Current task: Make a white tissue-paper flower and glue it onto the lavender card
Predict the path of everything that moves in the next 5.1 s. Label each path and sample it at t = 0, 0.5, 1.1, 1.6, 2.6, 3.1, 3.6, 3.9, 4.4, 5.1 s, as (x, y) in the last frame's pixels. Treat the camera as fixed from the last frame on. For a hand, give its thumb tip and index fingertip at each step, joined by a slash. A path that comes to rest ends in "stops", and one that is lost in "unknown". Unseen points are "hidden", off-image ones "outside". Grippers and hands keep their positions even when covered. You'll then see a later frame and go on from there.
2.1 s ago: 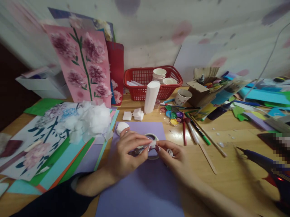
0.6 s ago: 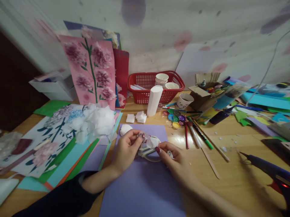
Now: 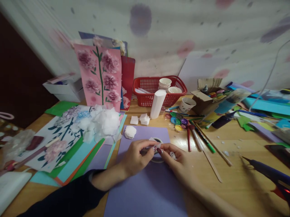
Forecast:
small stack of white tissue squares: (172, 156) (173, 155) (174, 152) (174, 155) (172, 156) (172, 165) (172, 156) (172, 155) (174, 156) (176, 155)
thin white tissue piece: (157, 148) (153, 143) (145, 133) (155, 144) (153, 146) (155, 149) (155, 147) (146, 136) (155, 151) (143, 134)
left hand: (154, 148)/(161, 145) (151, 138)/(152, 139) (141, 133)/(143, 133) (154, 149)/(160, 144) (159, 153)/(150, 154) (161, 157)/(152, 157) (152, 149)/(155, 152) (146, 135)/(149, 138) (153, 146)/(155, 153) (144, 130)/(144, 136)
right hand: (159, 149)/(157, 151) (159, 149)/(158, 152) (162, 146)/(162, 151) (162, 149)/(158, 151) (162, 150)/(160, 157) (163, 157)/(162, 164) (162, 152)/(160, 159) (163, 152)/(161, 159) (162, 152)/(162, 160) (164, 150)/(162, 158)

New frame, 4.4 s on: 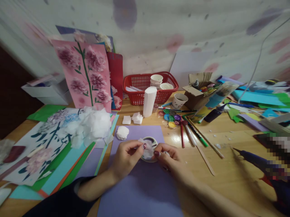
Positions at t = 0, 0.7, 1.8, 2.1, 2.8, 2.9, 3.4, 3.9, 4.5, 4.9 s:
small stack of white tissue squares: (166, 154) (168, 153) (163, 156) (162, 157) (161, 151) (161, 149) (156, 145) (168, 152) (166, 155) (168, 155)
thin white tissue piece: (147, 150) (134, 134) (75, 115) hidden hidden hidden hidden hidden hidden hidden
left hand: (145, 145)/(147, 152) (134, 129)/(135, 136) (81, 116)/(79, 110) (139, 139)/(143, 139) (159, 151)/(153, 150) (158, 148)/(150, 147) (157, 151)/(152, 139) (160, 150)/(151, 141) (147, 145)/(146, 145) (149, 151)/(145, 153)
right hand: (154, 151)/(154, 159) (156, 149)/(155, 157) (160, 137)/(148, 139) (164, 133)/(148, 138) (164, 138)/(153, 140) (162, 141)/(154, 139) (160, 145)/(159, 153) (157, 147)/(154, 148) (158, 142)/(152, 150) (155, 148)/(149, 155)

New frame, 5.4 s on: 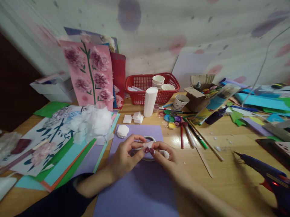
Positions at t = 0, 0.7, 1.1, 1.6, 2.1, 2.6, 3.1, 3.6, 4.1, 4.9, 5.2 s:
thin white tissue piece: (148, 145) (148, 145) (145, 142) (146, 145) (145, 144) (143, 141) (144, 142) (145, 142) (143, 141) (143, 151) (144, 146)
left hand: (147, 149)/(144, 145) (146, 149)/(150, 145) (144, 147)/(150, 146) (146, 150)/(144, 152) (146, 149)/(141, 151) (144, 145)/(139, 148) (143, 146)/(144, 146) (137, 140)/(142, 138) (143, 145)/(147, 144) (145, 149)/(143, 152) (142, 150)/(149, 144)
right hand: (150, 149)/(150, 152) (153, 146)/(149, 151) (154, 146)/(150, 152) (151, 147)/(151, 154) (151, 147)/(151, 154) (151, 147)/(151, 151) (151, 147)/(151, 151) (154, 148)/(155, 152) (153, 149)/(148, 150) (146, 156)/(146, 160) (147, 151)/(149, 154)

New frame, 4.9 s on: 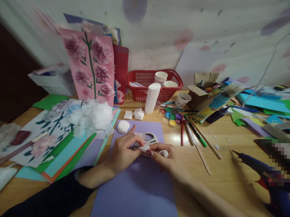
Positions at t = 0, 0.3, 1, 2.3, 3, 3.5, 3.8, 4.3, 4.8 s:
small stack of white tissue squares: (164, 154) (165, 150) (164, 150) (161, 148) (160, 144) (160, 145) (160, 152) stops
thin white tissue piece: (145, 146) (145, 142) (146, 137) hidden hidden hidden hidden hidden hidden
thin white tissue piece: hidden hidden hidden hidden (150, 147) (150, 147) (151, 147) (149, 143) (140, 134)
left hand: (146, 145)/(144, 148) (143, 146)/(150, 140) (147, 137)/(145, 134) (156, 149)/(156, 150) (148, 142)/(145, 145) (145, 140)/(144, 143) (145, 141)/(145, 145) (141, 139)/(142, 140) (134, 134)/(136, 133)
right hand: (147, 151)/(147, 155) (149, 146)/(150, 150) (150, 145)/(150, 150) (163, 133)/(152, 138) (152, 142)/(150, 141) (153, 142)/(151, 140) (155, 140)/(148, 139) (154, 142)/(150, 140) (152, 148)/(149, 142)

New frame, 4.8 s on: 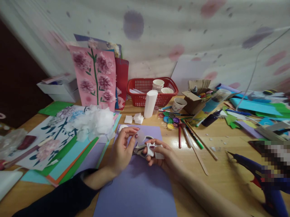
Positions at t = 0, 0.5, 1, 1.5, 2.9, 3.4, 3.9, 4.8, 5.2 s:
thin white tissue piece: (140, 136) (141, 135) (129, 120) hidden hidden hidden hidden hidden hidden
thin white tissue piece: (150, 150) (149, 149) (150, 147) (148, 147) (148, 146) (146, 149) (145, 147) (147, 149) (147, 152)
left hand: (135, 136)/(136, 136) (138, 136)/(140, 132) (122, 121)/(126, 118) (139, 143)/(142, 137) (144, 149)/(138, 149) (146, 155)/(140, 154) (147, 151)/(145, 145) (147, 156)/(147, 145) (146, 158)/(150, 146)
right hand: (151, 149)/(148, 144) (154, 153)/(147, 142) (154, 142)/(147, 142) (153, 143)/(145, 142) (154, 144)/(156, 154) (147, 149)/(148, 153) (148, 148)/(148, 153) (148, 151)/(148, 155) (148, 152)/(149, 156)

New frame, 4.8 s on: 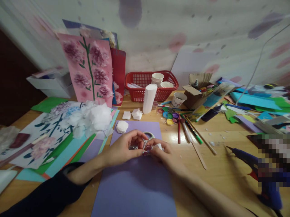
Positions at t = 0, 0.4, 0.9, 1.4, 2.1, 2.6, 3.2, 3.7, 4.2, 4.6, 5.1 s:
small stack of white tissue squares: (158, 147) (158, 147) (155, 148) (158, 147) (160, 147) (162, 151) (161, 147) (163, 155) (159, 153) (159, 154) hidden
thin white tissue piece: (146, 145) (146, 148) (146, 150) (145, 145) (145, 142) (141, 146) (145, 143) (146, 150) (146, 149) (148, 152) (150, 149)
left hand: (146, 153)/(146, 142) (145, 154)/(149, 142) (146, 152)/(149, 140) (137, 139)/(141, 141) unknown
right hand: (146, 147)/(147, 151) (147, 148)/(148, 152) (147, 148)/(148, 154) (151, 148)/(152, 148) (153, 147)/(151, 147) (154, 141)/(150, 139) (149, 143)/(147, 143) (150, 152)/(148, 152) (152, 149)/(152, 153) (151, 154)/(152, 157) (155, 143)/(152, 153)

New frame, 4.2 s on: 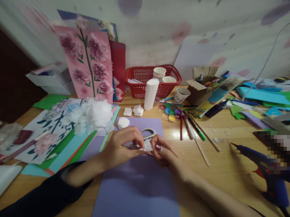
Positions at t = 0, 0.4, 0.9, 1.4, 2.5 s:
thin white tissue piece: (147, 146) (149, 149) (151, 146) (150, 147) (123, 118)
left hand: (150, 152)/(142, 151) (151, 153)/(145, 152) (151, 153)/(149, 149) (151, 153)/(148, 149) (121, 117)/(119, 117)
right hand: (154, 146)/(154, 150) (153, 151)/(154, 154) (157, 140)/(154, 150) (151, 145)/(151, 151) (153, 134)/(146, 141)

